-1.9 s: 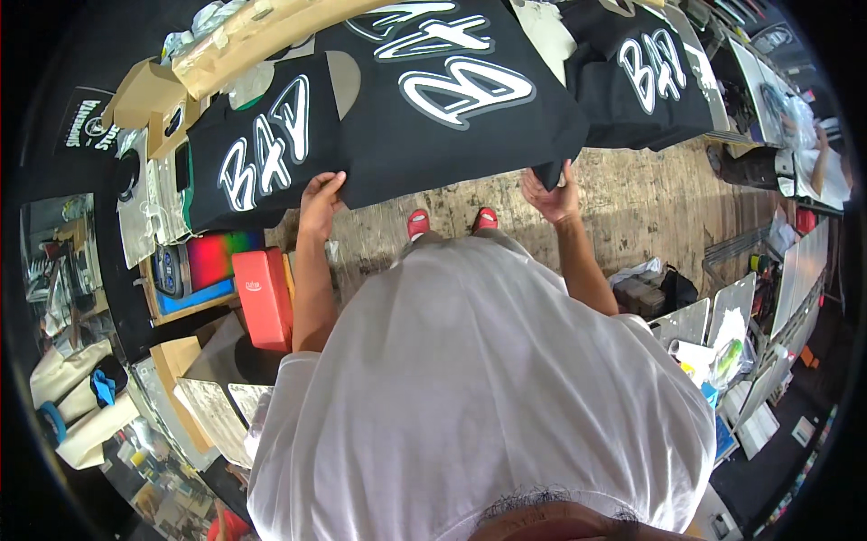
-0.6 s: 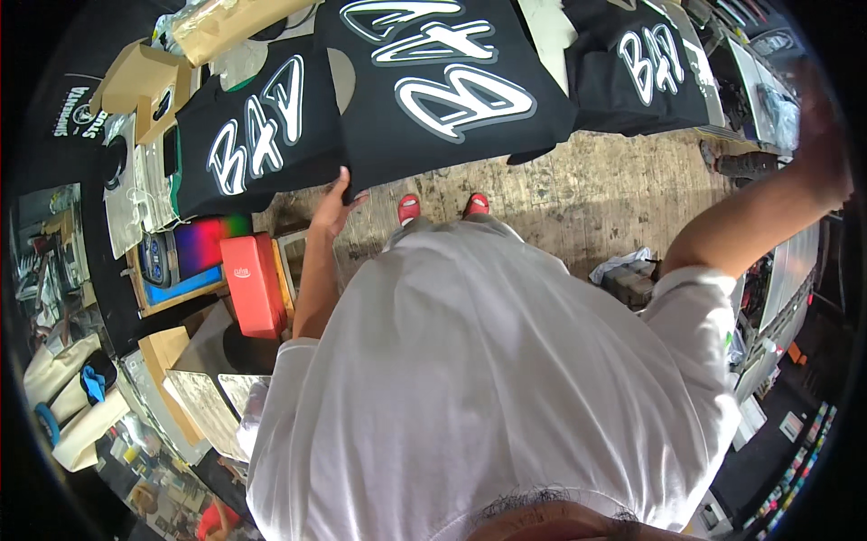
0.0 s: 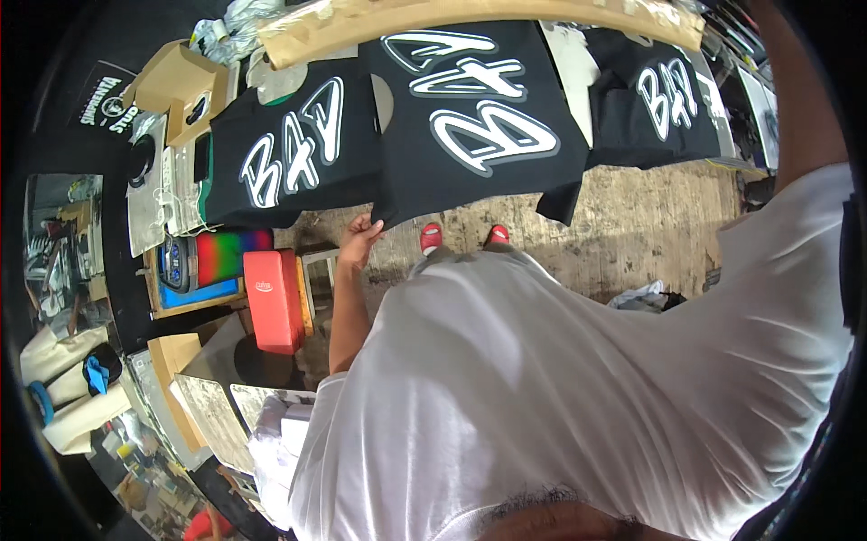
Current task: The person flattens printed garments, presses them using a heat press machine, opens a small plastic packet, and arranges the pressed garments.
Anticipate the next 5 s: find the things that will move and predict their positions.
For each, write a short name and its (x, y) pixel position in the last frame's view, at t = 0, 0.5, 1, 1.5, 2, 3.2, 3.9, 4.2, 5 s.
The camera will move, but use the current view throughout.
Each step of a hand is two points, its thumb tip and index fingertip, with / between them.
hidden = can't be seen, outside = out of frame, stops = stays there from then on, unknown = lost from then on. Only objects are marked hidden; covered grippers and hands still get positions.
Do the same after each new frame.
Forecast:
red heat press top plate with handle: (397, 63) (439, 85) (457, 92) (453, 90) (445, 87) (466, 95) stops
small clear plastic packet: hidden hidden hidden hidden hidden (189, 81) (211, 124) (221, 132) (225, 97)
small thin white strip: hidden hidden hidden hidden hidden hidden hidden (227, 109) (234, 125)
left hand: (381, 220)/(379, 212) (328, 149)/(330, 147) (526, 165)/(514, 103) (511, 135)/(495, 105) (210, 94)/(215, 94) (188, 88)/(188, 85) (208, 128)/(216, 121) (215, 118)/(228, 118) (216, 81)/(227, 84)

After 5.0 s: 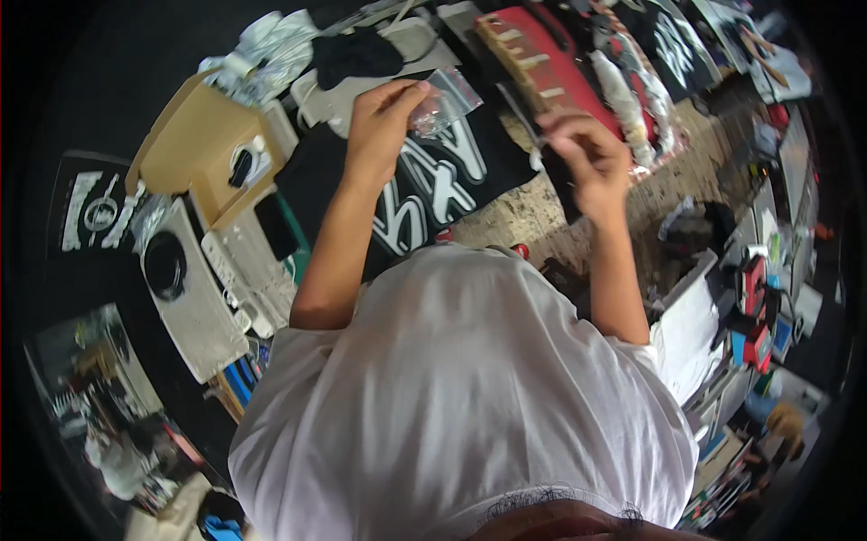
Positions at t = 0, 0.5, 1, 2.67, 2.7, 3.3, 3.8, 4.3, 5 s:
red heat press top plate with handle: (580, 84) (580, 84) (580, 84) (580, 84) (580, 84) (618, 98) (676, 110) (708, 83) (708, 83)
small thin white strip: (528, 139) (553, 242) (568, 257) (732, 168) (732, 164) hidden hidden (725, 160) (736, 168)
left hand: (424, 81)/(435, 86) (224, 147)/(222, 142) (234, 146)/(237, 146) (601, 49)/(568, 52) (605, 51)/(574, 53) (622, 55)/(598, 49) (620, 46)/(597, 53) (705, 218)/(700, 216) (729, 171)/(723, 163)
right hand: (553, 136)/(554, 131) (561, 234)/(564, 221) (575, 248)/(574, 243) (741, 165)/(734, 161) (741, 160)/(734, 156) (642, 112)/(643, 108) (692, 117)/(697, 112) (728, 153)/(723, 149) (707, 183)/(703, 174)

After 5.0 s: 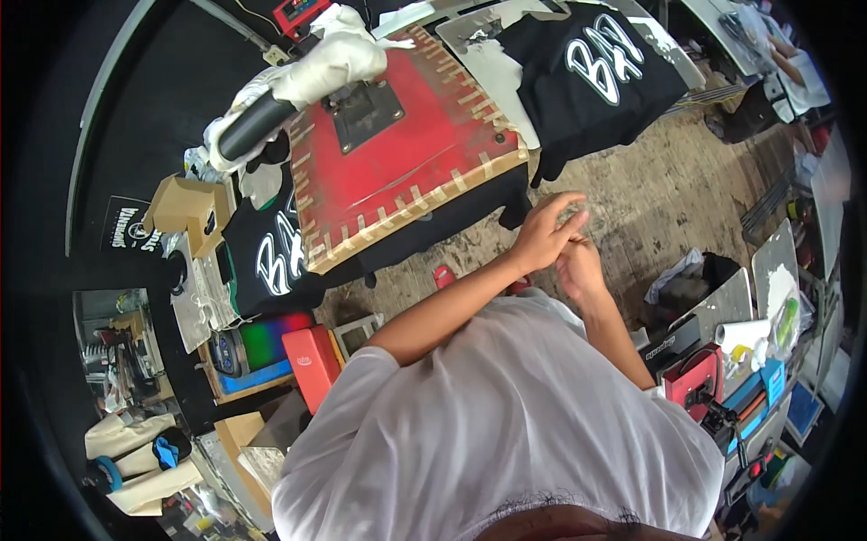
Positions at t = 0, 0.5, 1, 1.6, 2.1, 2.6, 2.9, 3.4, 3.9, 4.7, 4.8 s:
black garment panel with BAD print: (420, 237) (420, 237) (420, 237) (420, 237) (420, 237) (420, 237) (420, 237) (410, 162) (452, 222) (377, 248) (355, 276)
small thin white strip: (601, 202) (626, 209) (543, 218) hidden hidden hidden hidden hidden hidden hidden hidden
left hand: (583, 210)/(583, 198) (624, 206)/(626, 191) (549, 227)/(550, 206) (357, 263)/(366, 267) (348, 257)/(351, 259) (457, 203)/(439, 180) (450, 199)/(430, 175) (363, 254)/(374, 251) (394, 327)/(392, 319) (363, 301)/(370, 300) (344, 300)/(352, 300)
right hand: (556, 233)/(546, 221) (636, 209)/(625, 204) (546, 210)/(542, 213) (566, 212)/(573, 218) (634, 209)/(627, 213) (534, 184)/(530, 182) (530, 177)/(529, 178) (529, 202)/(542, 196) (580, 304)/(584, 298) (428, 155)/(441, 147) (464, 203)/(472, 189)

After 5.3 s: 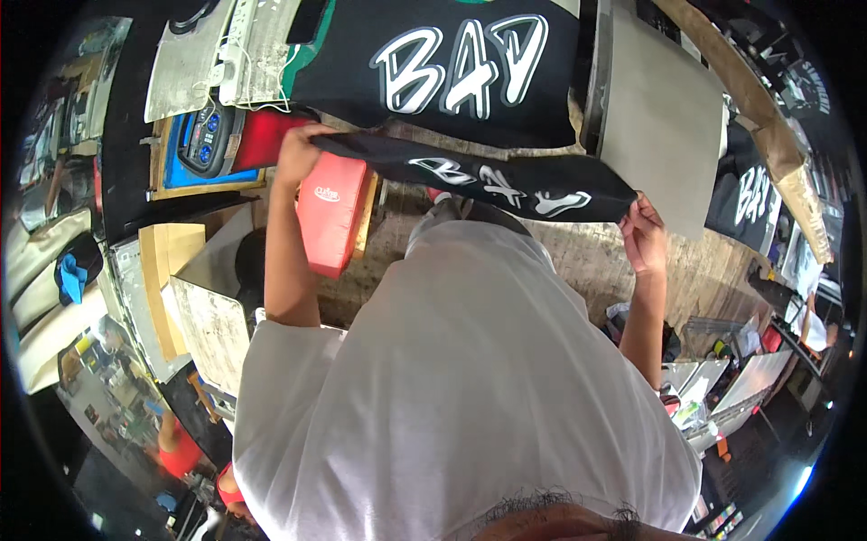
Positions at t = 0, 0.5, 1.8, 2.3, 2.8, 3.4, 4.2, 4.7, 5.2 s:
black garment panel with BAD print: (481, 180) (431, 131) (445, 45) (438, 50) (442, 77) (446, 65) (443, 54) (448, 52) (440, 46)
left hand: (331, 144)/(338, 132) (260, 114)/(267, 99) outside outside (305, 94)/(300, 95) (302, 94)/(295, 94) (296, 75)/(290, 75) outside (322, 37)/(321, 41)
right hand: (631, 203)/(630, 194) (589, 142)/(590, 145) (589, 35)/(595, 37) (585, 41)/(596, 35) (542, 156)/(550, 159) (564, 152)/(567, 161) (568, 131)/(571, 126) (541, 18)/(547, 12) (546, 12)/(553, 14)

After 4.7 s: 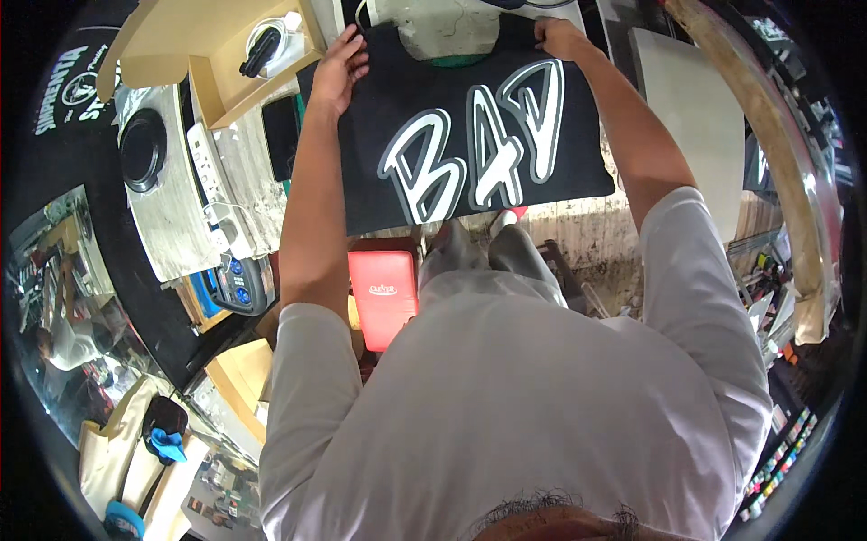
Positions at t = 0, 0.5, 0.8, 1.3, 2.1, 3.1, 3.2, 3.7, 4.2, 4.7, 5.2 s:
black garment panel with BAD print: (461, 133) (455, 138) (455, 138) (457, 138) (505, 148) stops
black garment panel with BAD print: (753, 167) (753, 167) (753, 167) (753, 167) (753, 167) (753, 167) (753, 167) (753, 167) (759, 145) (739, 207) (760, 270)
left hand: (355, 35)/(362, 31) (311, 161)/(312, 164) (325, 250)/(325, 250) (314, 225)/(309, 233) (407, 167)/(389, 143) (574, 203)/(568, 175) (613, 280)/(605, 268) (767, 193)/(764, 189) (765, 134)/(761, 126) (758, 225)/(756, 208) (799, 350)/(815, 323)
right hand: (538, 42)/(541, 31) (551, 46)/(557, 43) (601, 206)/(599, 205) (597, 192)/(596, 183) (562, 253)/(564, 246) (721, 520)/(726, 516) (729, 513)/(732, 509) (757, 478)/(757, 478) (799, 421)/(800, 419) (749, 215)/(759, 217) (725, 229)/(719, 227)

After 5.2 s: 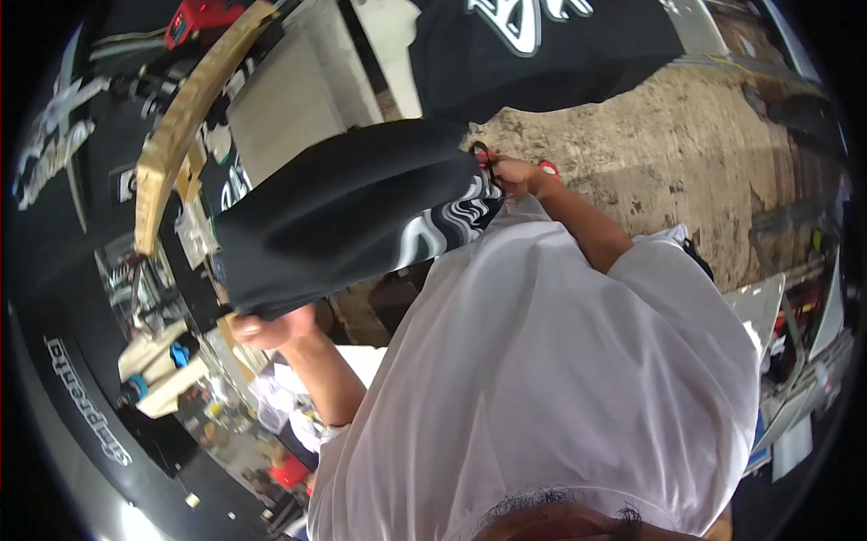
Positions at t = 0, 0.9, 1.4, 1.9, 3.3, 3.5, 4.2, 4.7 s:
black garment panel with BAD print: (366, 210) (326, 235) (230, 255) (263, 187) (303, 125) (296, 123) (303, 126) (314, 132)
left hand: (253, 332)/(223, 275) (251, 253)/(264, 250) (189, 273)/(183, 266) (214, 215)/(213, 209) (283, 205)/(294, 205) (277, 206)/(284, 207) (278, 223)/(278, 222) (279, 231)/(282, 232)
right hand: (473, 168)/(464, 169) (388, 200)/(393, 187) (281, 151)/(254, 142) (327, 101)/(313, 80) (364, 124)/(395, 126) (374, 122)/(394, 125) (448, 165)/(440, 162) (458, 200)/(458, 199)

